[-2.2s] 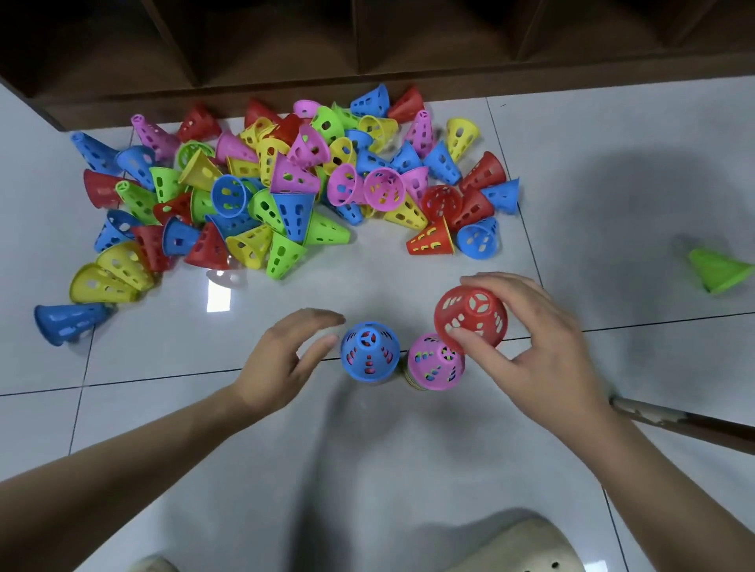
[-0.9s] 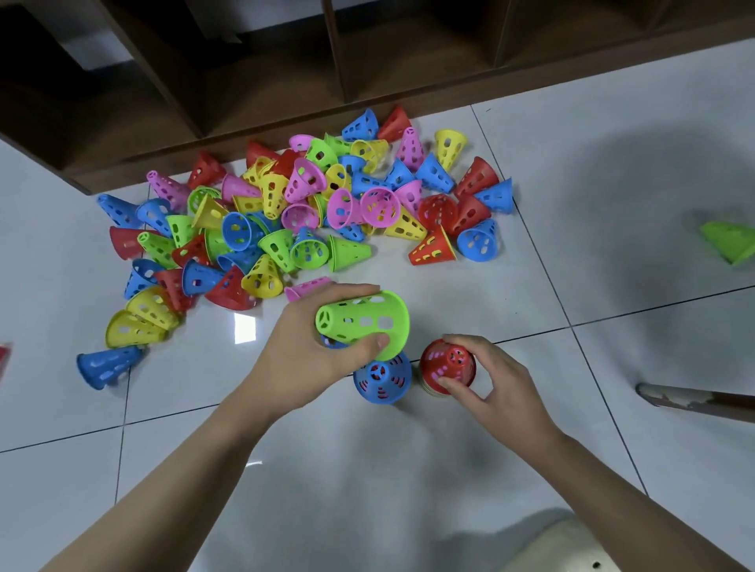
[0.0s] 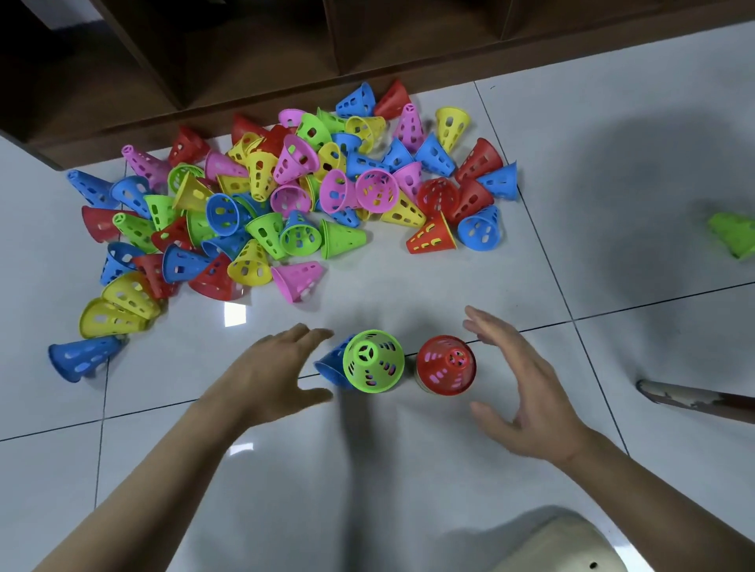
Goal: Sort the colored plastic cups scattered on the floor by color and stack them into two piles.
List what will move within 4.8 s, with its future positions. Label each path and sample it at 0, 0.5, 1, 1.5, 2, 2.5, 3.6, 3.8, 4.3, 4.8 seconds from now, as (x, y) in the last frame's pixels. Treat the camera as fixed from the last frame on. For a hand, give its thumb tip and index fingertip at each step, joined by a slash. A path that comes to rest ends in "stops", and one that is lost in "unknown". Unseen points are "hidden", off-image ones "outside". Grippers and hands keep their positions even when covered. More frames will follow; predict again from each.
blue plastic cup: (334, 363) (343, 335) (300, 323) (390, 394) (381, 391) (385, 375) (385, 375) (385, 375) (385, 375) hidden
red plastic cup: (432, 235) (432, 235) (448, 260) (525, 310) (455, 446) (455, 422) (455, 422) (455, 422) hidden hidden
yellow plastic cup: hidden hidden hidden (457, 314) (457, 314) (457, 314) (533, 301) (468, 354) (447, 366) (445, 368)
pink plastic cup: (297, 281) (297, 281) (297, 281) (297, 281) (297, 281) (297, 281) (300, 344) (302, 349) (357, 333) (382, 357)
left hand: (338, 395)/(333, 327) (349, 357)/(326, 346) (319, 336)/(294, 322) (406, 382)/(377, 335) (382, 392)/(367, 334) (308, 312)/(303, 265) (322, 359)/(302, 327) (326, 359)/(296, 333) (374, 359)/(333, 309) (392, 378)/(384, 329)
right hand: (465, 392)/(469, 320) (437, 269)/(425, 227) (437, 279)/(448, 253) (469, 273)/(488, 239) (434, 396)/(446, 345) (473, 335)/(490, 299) (539, 300)/(545, 292) (470, 361)/(479, 343) (439, 379)/(447, 347) (462, 303)/(461, 280)

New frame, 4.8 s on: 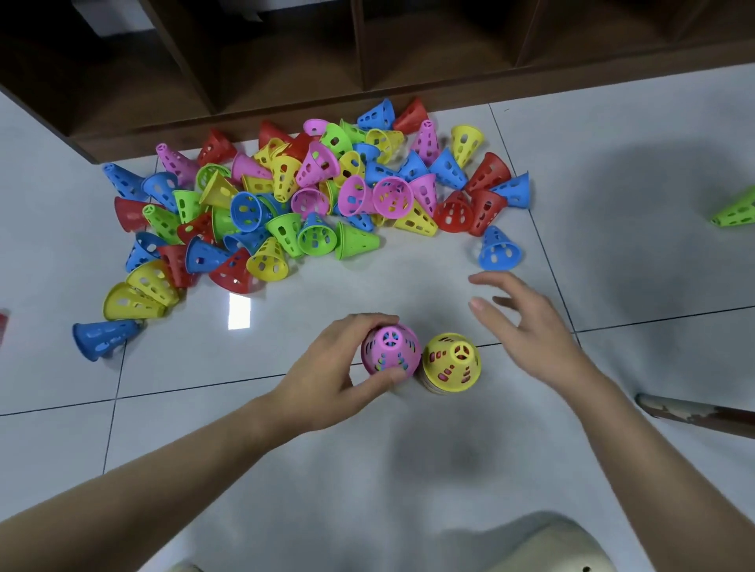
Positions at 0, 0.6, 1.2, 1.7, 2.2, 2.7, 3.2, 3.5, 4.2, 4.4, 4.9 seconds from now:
blue plastic cup: (499, 249) (495, 249) (483, 296) (501, 270) (478, 350) (451, 363) stops
green plastic cup: (356, 242) (356, 242) (360, 261) (360, 236) (399, 343) (391, 349) (389, 352) (389, 352) hidden hidden hidden
green plastic cup: hidden hidden hidden (259, 351) (259, 351) (259, 351) (250, 323) (260, 313) (377, 341) (392, 352) (391, 360)
pink plastic cup: (392, 197) (392, 197) (392, 197) (392, 197) (392, 197) (392, 197) (392, 197) (392, 197) (392, 197) (392, 197) (408, 195)
left hand: (400, 365)/(394, 322) (355, 254)/(354, 218) (352, 281)/(355, 240) (373, 265)/(360, 229) (411, 378)/(400, 324) (391, 374)/(391, 320) (265, 329)/(225, 302) (274, 325)/(243, 306) (373, 357)/(385, 320) (395, 367)/(403, 321) (382, 382)/(394, 308)
right hand: (470, 299)/(469, 280) (483, 265)/(499, 240) (474, 303)/(492, 301) (490, 265)/(507, 249) (465, 362)/(489, 327) (449, 378)/(461, 338) (487, 350)/(498, 323) (482, 332)/(486, 321) (469, 284)/(464, 287) (448, 255)/(448, 251) (420, 205)/(426, 201)

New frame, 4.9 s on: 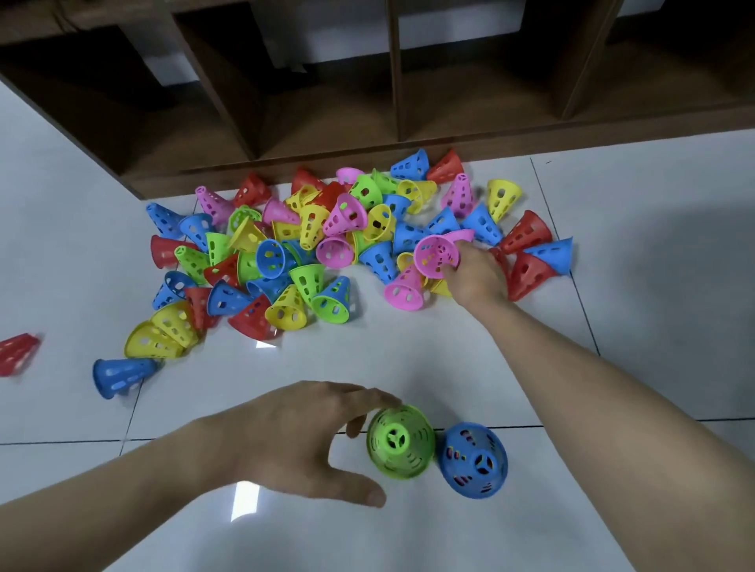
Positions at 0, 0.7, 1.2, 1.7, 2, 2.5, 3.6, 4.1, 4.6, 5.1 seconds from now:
pink plastic cup: (435, 255) (414, 324) (398, 425) (396, 435) (396, 435) (396, 435) (396, 435) (396, 435) hidden hidden
yellow plastic cup: (440, 287) (440, 287) (440, 287) (440, 287) (476, 331) (547, 325) (555, 264) (390, 404) (401, 440) (399, 439)
green plastic cup: outside outside outside outside outside outside (701, 282) (492, 446) (472, 459) (472, 459)
left hand: (385, 497)/(407, 397) (399, 283)/(421, 305) (427, 460)/(429, 405) (506, 355)/(498, 311) (483, 344)/(468, 298) (545, 353)/(542, 315) (576, 301)/(558, 262) (416, 463)/(394, 393) (393, 477)/(400, 417) (380, 303)/(373, 278)
right hand: (448, 263)/(456, 258) (444, 321)/(425, 296) (543, 365)/(536, 346) (678, 361)/(673, 351) outside outside (702, 271)/(726, 265) (474, 479)/(499, 426) (474, 519)/(488, 424) (528, 357)/(538, 335)

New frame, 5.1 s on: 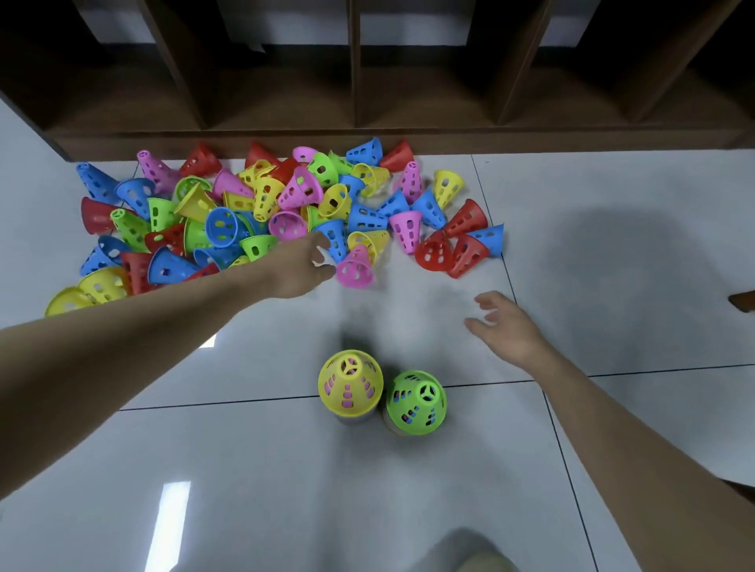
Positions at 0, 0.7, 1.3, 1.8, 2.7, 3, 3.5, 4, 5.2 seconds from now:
pink plastic cup: (355, 268) (355, 291) (350, 260) (346, 377) (349, 383) (349, 383) (349, 383) (349, 383) hidden
red plastic cup: (467, 254) (461, 246) (467, 291) (446, 371) (415, 401) stops
red plastic cup: (434, 252) (434, 252) (434, 252) (434, 252) (434, 252) (434, 252) (434, 252) (434, 252) (419, 293)
blue plastic cup: (290, 262) (290, 262) (290, 262) (290, 262) (290, 262) (292, 263) (307, 285) (328, 286) (347, 383)
green plastic cup: (282, 283) (282, 283) (282, 283) (282, 283) (282, 283) (289, 277) (290, 314) (292, 370) (292, 370)
left hand: (334, 268)/(327, 247) (359, 300)/(343, 291) (361, 275)/(352, 252) (350, 401)/(348, 354) (306, 295)/(295, 283) (314, 287)/(273, 245) (313, 305)/(292, 286) (348, 303)/(327, 281) (362, 396)/(340, 343)
right hand: (465, 323)/(474, 304) (491, 263)/(470, 228) (462, 301)/(475, 290) (433, 387)/(452, 343) (446, 362)/(440, 336) (453, 276)/(442, 283) (433, 305)/(430, 311) (440, 302)/(436, 306) (443, 290)/(432, 274)

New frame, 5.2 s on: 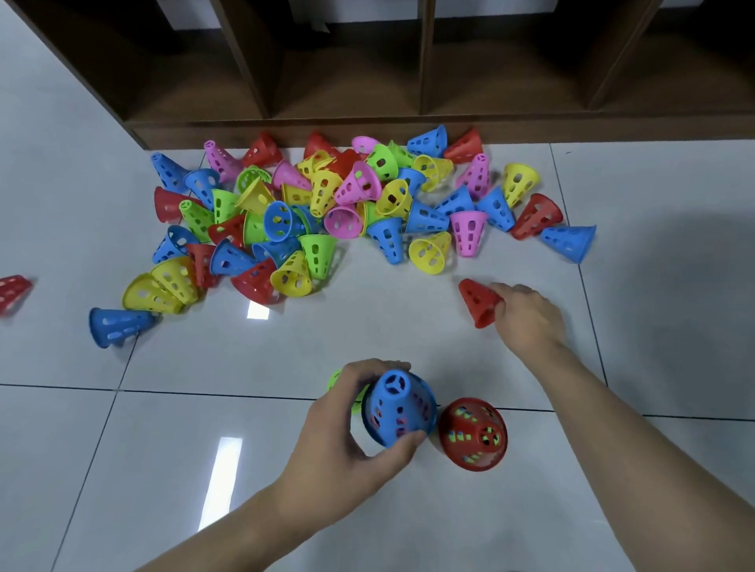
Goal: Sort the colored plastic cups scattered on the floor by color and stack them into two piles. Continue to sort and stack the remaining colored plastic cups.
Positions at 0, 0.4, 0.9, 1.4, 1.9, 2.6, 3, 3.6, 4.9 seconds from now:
red plastic cup: (479, 302) (472, 322) (539, 341) (538, 434) (475, 443) (475, 442) (463, 445) stops
green plastic cup: (342, 387) (342, 387) (342, 387) (346, 384) (379, 404) (407, 411) (402, 403) stops
red plastic cup: (13, 292) (13, 292) (13, 292) (13, 292) (13, 292) (13, 292) (13, 292) (13, 292) (31, 230)
blue plastic cup: (119, 326) (119, 326) (119, 326) (119, 326) (119, 326) (119, 326) (119, 326) (119, 326) (128, 292)
left hand: (416, 430)/(397, 372) (415, 436)/(394, 371) (347, 397)/(324, 352) (356, 382)/(347, 373) (375, 389)/(378, 345) (418, 442)/(417, 371) (281, 329)/(300, 265) outside (22, 230)/(31, 231)
right hand: (507, 302)/(495, 282) (460, 331)/(477, 306) (512, 351)/(524, 323) (529, 436)/(562, 391) (465, 459)/(479, 409) (461, 457)/(482, 415) (434, 402)/(469, 307) outside (114, 306)/(143, 249)

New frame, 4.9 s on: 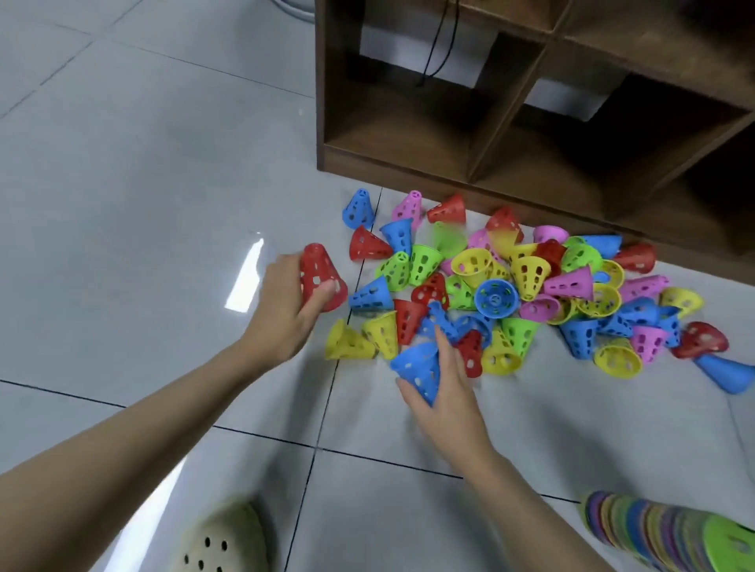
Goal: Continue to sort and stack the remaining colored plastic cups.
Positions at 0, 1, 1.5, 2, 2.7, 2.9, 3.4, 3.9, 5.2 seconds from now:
red plastic cup: (320, 277) (417, 395) (417, 395) hidden hidden hidden hidden hidden hidden
blue plastic cup: (419, 368) (476, 414) (476, 415) (476, 415) hidden hidden hidden hidden hidden
yellow plastic cup: (348, 342) (353, 353) (394, 350) (410, 403) (408, 401) (408, 401) (408, 401) (408, 401) hidden
yellow plastic cup: (382, 334) (382, 334) (382, 334) (382, 334) (375, 309) (377, 303) (374, 333) (375, 350) (419, 397)
red plastic cup: (468, 351) (468, 351) (462, 357) (465, 352) (475, 416) (473, 407) (474, 407) (479, 398) hidden
green plastic cup: (519, 335) (519, 335) (519, 335) (519, 335) (519, 335) (519, 335) (519, 335) (521, 412) (486, 400)
left hand: (327, 281)/(317, 278) (343, 370)/(335, 346) (417, 369)/(400, 335) (415, 422)/(416, 391) (356, 355)/(382, 330) (360, 336)/(379, 320) (358, 327)/(368, 326) (367, 360)/(377, 339) (424, 403)/(425, 380)
right hand: (400, 380)/(436, 325) (472, 435)/(486, 388) (472, 333)/(491, 363) (455, 347)/(469, 353) (471, 431)/(486, 408) (468, 420)/(484, 400) (467, 422)/(482, 401) (506, 415)/(520, 388) (471, 405)/(492, 381)

